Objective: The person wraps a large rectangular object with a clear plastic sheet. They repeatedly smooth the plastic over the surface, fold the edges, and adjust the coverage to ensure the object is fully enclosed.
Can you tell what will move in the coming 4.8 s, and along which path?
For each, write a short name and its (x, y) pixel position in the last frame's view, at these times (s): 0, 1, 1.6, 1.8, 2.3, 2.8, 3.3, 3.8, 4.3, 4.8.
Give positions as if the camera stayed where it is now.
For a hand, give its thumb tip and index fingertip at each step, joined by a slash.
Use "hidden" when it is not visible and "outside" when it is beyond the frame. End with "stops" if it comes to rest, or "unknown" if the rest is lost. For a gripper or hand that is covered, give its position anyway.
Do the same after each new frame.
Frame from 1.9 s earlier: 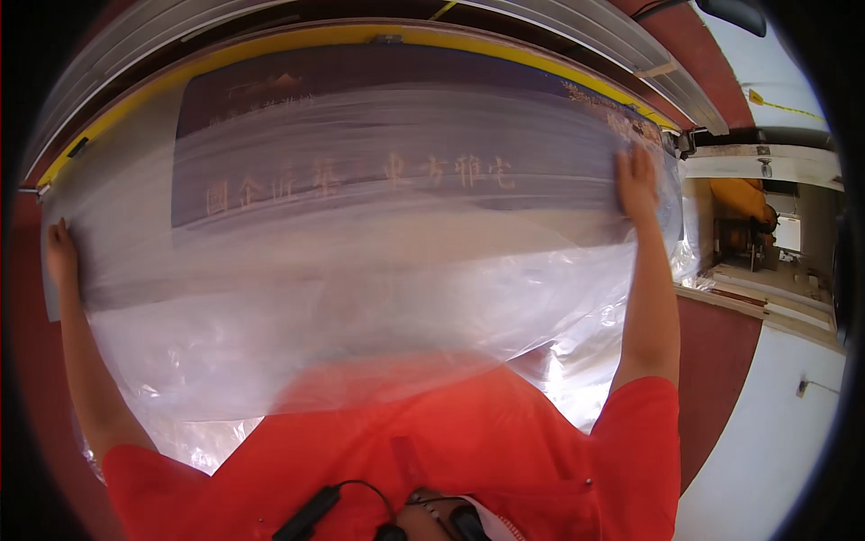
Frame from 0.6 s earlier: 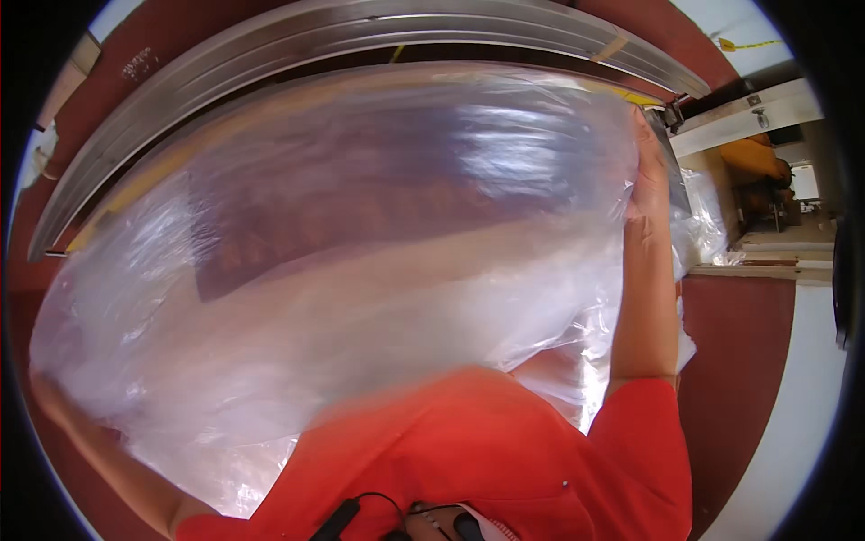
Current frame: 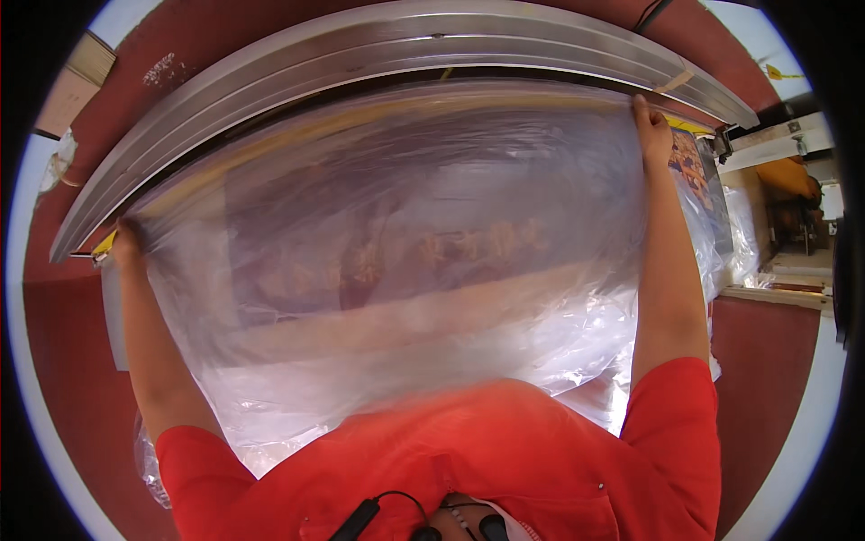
clear plastic sheet: (392, 243) (422, 292) (353, 317) (361, 301) (393, 348) (459, 344) (426, 311) (409, 329) (367, 329) (385, 268)
left hand: (122, 217)/(125, 231) (317, 137)/(312, 128) (143, 263)/(140, 269) (136, 266)/(133, 273) (141, 247)/(135, 251) (148, 254)/(143, 258) (151, 269)/(148, 276) (140, 332)/(142, 335) (93, 370)/(92, 357) (154, 184)/(155, 196)
right hand: (637, 100)/(641, 117) (540, 143)/(543, 153) (519, 291)/(542, 220) (674, 254)/(682, 248) (671, 337)/(662, 326) (794, 245)/(803, 241) (595, 250)/(607, 194) (545, 183)/(553, 162) (571, 159)/(567, 168) (575, 85)/(590, 99)

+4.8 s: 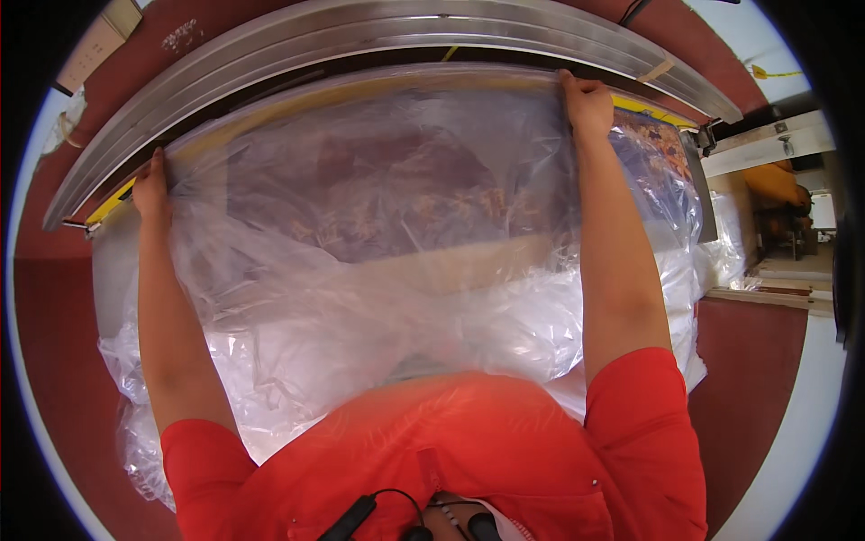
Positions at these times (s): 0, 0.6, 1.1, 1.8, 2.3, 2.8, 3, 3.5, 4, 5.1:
clear plastic sheet: (378, 237) (383, 238) (363, 285) (438, 370) (268, 390) (458, 239) (460, 258) (379, 283) (318, 310) (340, 322)
left hand: (159, 150)/(158, 164) (153, 164)/(164, 168) (113, 312)/(110, 314) (432, 237)/(431, 232) unknown
right hand: (564, 75)/(579, 90) (592, 81)/(588, 86) (466, 127)/(474, 136) (477, 288)/(471, 260) (471, 348)/(475, 332) unknown

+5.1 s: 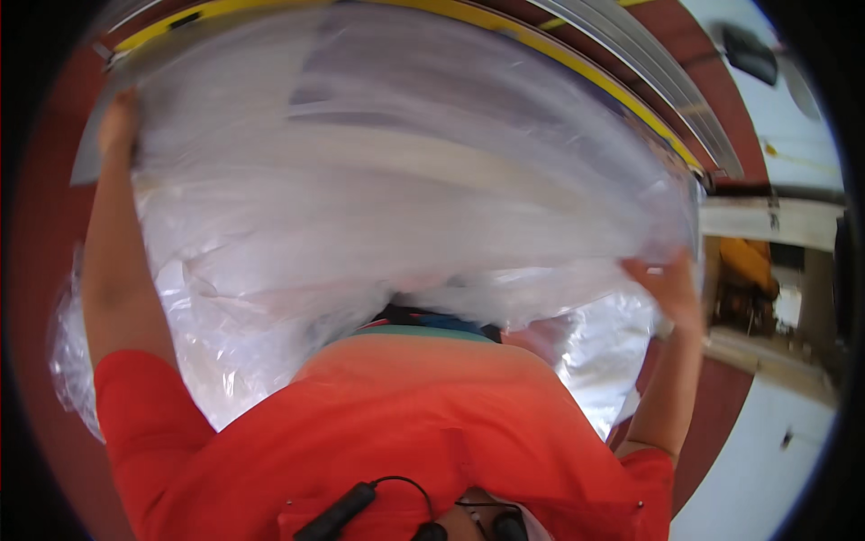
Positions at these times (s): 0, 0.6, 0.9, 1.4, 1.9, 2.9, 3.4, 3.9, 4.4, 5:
clear plastic sheet: (399, 189) (505, 210) (457, 213) (429, 222) (424, 226) (421, 168) (421, 172) (434, 195) (403, 208) (423, 205)
left hand: (137, 85)/(131, 93) (137, 86)/(130, 96) (132, 92)/(123, 103) (124, 98)/(120, 107) (33, 183)/(48, 160) (180, 15)/(181, 26) (189, 11)/(196, 13) outside/(384, 2) (217, 74)/(203, 83) (154, 114)/(148, 124)
right hand: (672, 259)/(702, 215) (776, 288)/(777, 292) (683, 262)/(688, 249) (632, 164)/(653, 144) (611, 128)/(614, 130) (656, 116)/(652, 127) (654, 112)/(645, 122) (575, 92)/(571, 101) (589, 165)/(614, 139) (633, 147)/(641, 153)

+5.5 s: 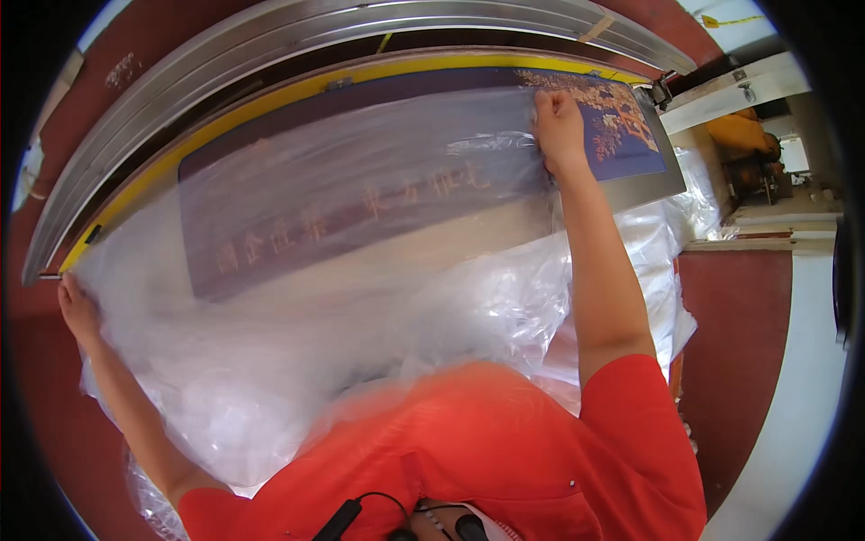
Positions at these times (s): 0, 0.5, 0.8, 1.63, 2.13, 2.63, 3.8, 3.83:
clear plastic sheet: (331, 264) (336, 224) (329, 235) (280, 266) (292, 256) (207, 416) hidden hidden
clear plastic sheet: hidden hidden hidden hidden (627, 304) (624, 275) (586, 304) (574, 303)
left hand: (74, 273)/(77, 275) (98, 214)/(99, 226) (93, 240)/(94, 238) (219, 417)/(221, 411) (175, 414)/(172, 409) (158, 478)/(152, 477) (493, 326)/(501, 303) (487, 317)/(493, 293)
right hand: (539, 90)/(539, 102) (527, 51)/(534, 64) (539, 52)/(533, 59) (611, 148)/(600, 149) (556, 298)/(551, 302) (580, 254)/(587, 241) (572, 311)/(575, 301) (577, 309)/(579, 299)

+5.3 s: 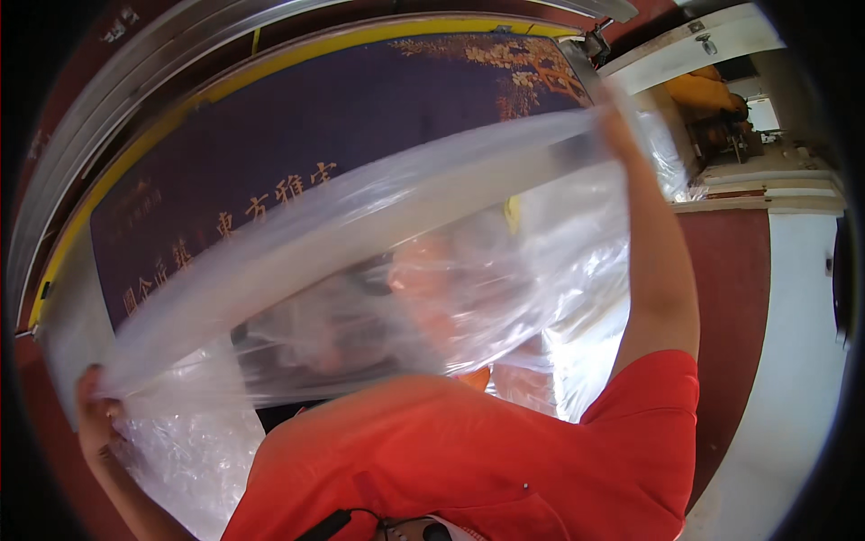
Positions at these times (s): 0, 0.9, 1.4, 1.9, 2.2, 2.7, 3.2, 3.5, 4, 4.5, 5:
clear plastic sheet: (392, 264) (236, 301) (298, 260) (324, 239) (297, 227) (332, 237) (241, 231) (241, 231) hidden hidden hidden
clear plastic sheet: hidden hidden hidden (582, 347) (579, 345) (580, 374) (499, 350) (156, 377) (191, 329) (184, 303) (183, 314)
left hand: (105, 404)/(98, 376) (74, 358)/(61, 352) (96, 318)/(79, 300) (141, 317)/(129, 278) (124, 307)/(114, 271) (265, 270)/(274, 208) (263, 429)/(255, 400) unknown
right hand: (601, 100)/(606, 84) (531, 92)/(540, 64) (594, 106)/(601, 91) (575, 400)/(586, 397) (556, 385)/(563, 373) (558, 357)/(564, 364) (658, 233)/(670, 244) (349, 143)/(381, 145) (297, 138)/(323, 136) (303, 135)/(326, 139) (321, 186)/(331, 188)

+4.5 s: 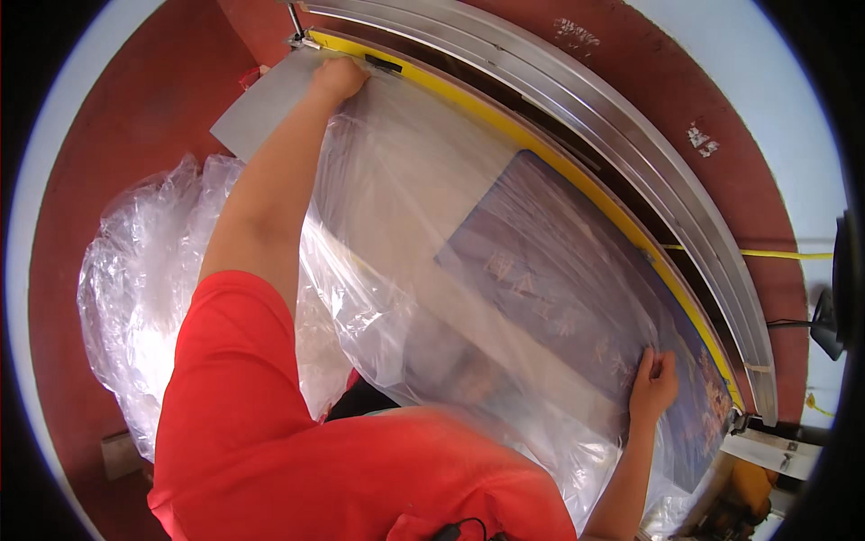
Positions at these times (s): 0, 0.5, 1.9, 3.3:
clear plastic sheet: (480, 284) (475, 292) (548, 388) (551, 322)
left hand: (365, 75)/(350, 70) (351, 75)/(341, 76) (242, 83)/(250, 78) (336, 37)/(335, 48)
right hand: (653, 351)/(655, 368) (633, 386)/(633, 391) (679, 395)/(688, 388) (730, 373)/(723, 374)

